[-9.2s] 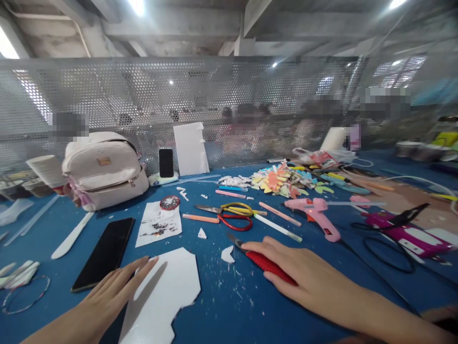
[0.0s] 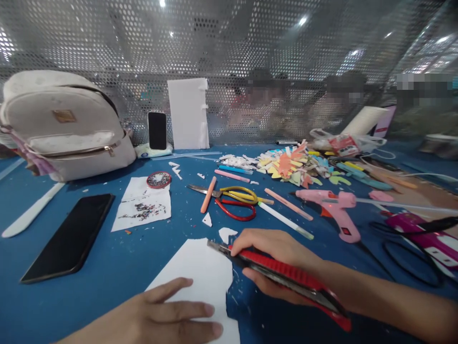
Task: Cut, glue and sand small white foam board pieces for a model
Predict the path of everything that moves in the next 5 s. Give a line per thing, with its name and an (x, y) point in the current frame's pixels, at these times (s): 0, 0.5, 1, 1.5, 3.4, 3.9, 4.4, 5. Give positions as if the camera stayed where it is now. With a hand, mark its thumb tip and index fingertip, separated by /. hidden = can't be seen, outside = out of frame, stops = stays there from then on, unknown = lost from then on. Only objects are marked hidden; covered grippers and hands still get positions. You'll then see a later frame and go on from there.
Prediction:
red utility knife: (283, 275) (319, 266) (314, 279) (281, 283) hidden (272, 284) (270, 295) (276, 311)
large notched white foam board: (198, 285) (203, 278) (202, 285) (203, 276) (200, 281) stops
left hand: outside/(218, 335) (161, 327)/(192, 297) outside/(198, 297) (195, 328)/(219, 311) outside/(219, 308) (189, 334)/(218, 309) (188, 336)/(217, 308) (191, 341)/(217, 310)
right hand: (247, 267)/(234, 256) (264, 256)/(254, 256) (262, 260)/(251, 256) (243, 264)/(234, 263) unknown

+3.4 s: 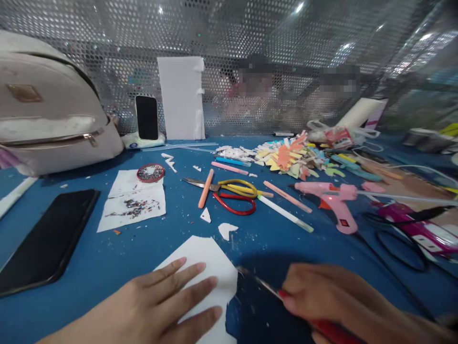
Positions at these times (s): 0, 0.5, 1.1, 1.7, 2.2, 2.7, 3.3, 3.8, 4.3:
red utility knife: hidden (285, 290) (281, 300) (287, 315) (310, 314) (279, 298) (276, 306) (279, 324) (283, 333)
left hand: outside/(222, 312) (190, 343)/(221, 311) outside/(220, 311) outside/(220, 314) outside/(222, 315) (192, 341)/(219, 311) outside/(220, 314) outside/(219, 313) outside/(218, 313)

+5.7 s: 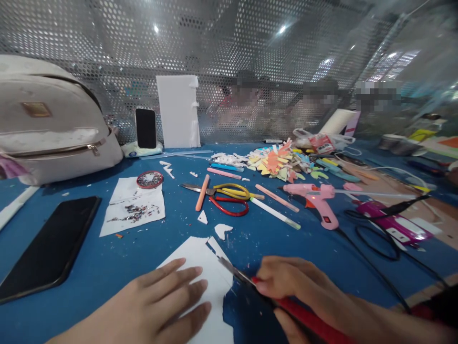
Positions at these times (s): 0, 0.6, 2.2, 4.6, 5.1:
red utility knife: (301, 314) (261, 307) (275, 319) (301, 288) (295, 276)
large notched white foam board: (196, 285) (191, 283) (193, 291) hidden (187, 300)
left hand: outside/(212, 309) (188, 338)/(209, 307) (186, 334)/(210, 307) unknown
right hand: (274, 296)/(260, 296) (238, 288)/(227, 289) (234, 313)/(231, 302) (264, 273)/(251, 260) (288, 238)/(273, 244)

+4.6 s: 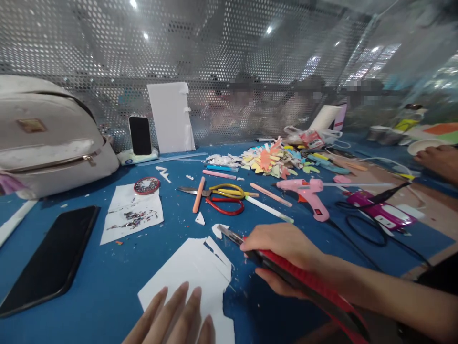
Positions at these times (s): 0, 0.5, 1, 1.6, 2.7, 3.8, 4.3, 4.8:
large notched white foam board: hidden (188, 299) (188, 306) (187, 305) (162, 191) (220, 137) stops
small scored white foam piece: hidden hidden hidden (230, 287) (234, 265) (225, 272) (218, 250) (200, 261)
right hand: (257, 266)/(244, 254) (280, 232)/(267, 239) (233, 303)/(217, 259) (224, 336)/(204, 279) (227, 292)/(229, 274) (223, 300)/(235, 274) (206, 254)/(211, 246) (205, 227)/(210, 226)

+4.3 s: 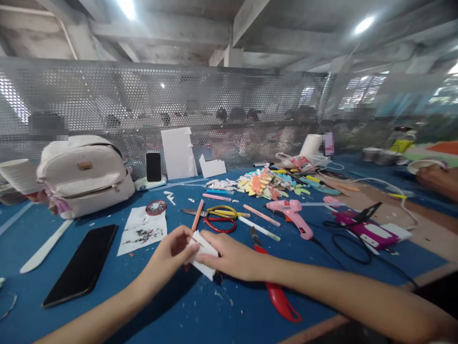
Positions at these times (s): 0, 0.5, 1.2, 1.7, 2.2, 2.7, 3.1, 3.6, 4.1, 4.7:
small scored white foam piece: (205, 255) (193, 267) (197, 283) (197, 283) (197, 283) (197, 283) (197, 283) (197, 283) (197, 283) (197, 274)
narrow white foam strip: hidden (200, 241) (194, 256) (190, 256) (193, 252) (187, 250) (189, 243) (185, 243) (181, 252) (182, 247)
left hand: (202, 241)/(195, 245) (191, 249)/(187, 254) (190, 254)/(192, 255) (191, 251)/(186, 258) (186, 245)/(181, 256) (184, 243)/(179, 255) (182, 238)/(179, 248) (180, 247)/(178, 245) (187, 265)/(179, 259) (191, 261)/(184, 262)
right hand: (195, 258)/(201, 254) (195, 236)/(201, 238) (193, 249)/(196, 255) (192, 257)/(199, 257) (203, 242)/(207, 251) (197, 252)/(203, 253) (202, 230)/(205, 229) (209, 183)/(210, 178) (203, 265)/(197, 249) (207, 297)/(191, 254)

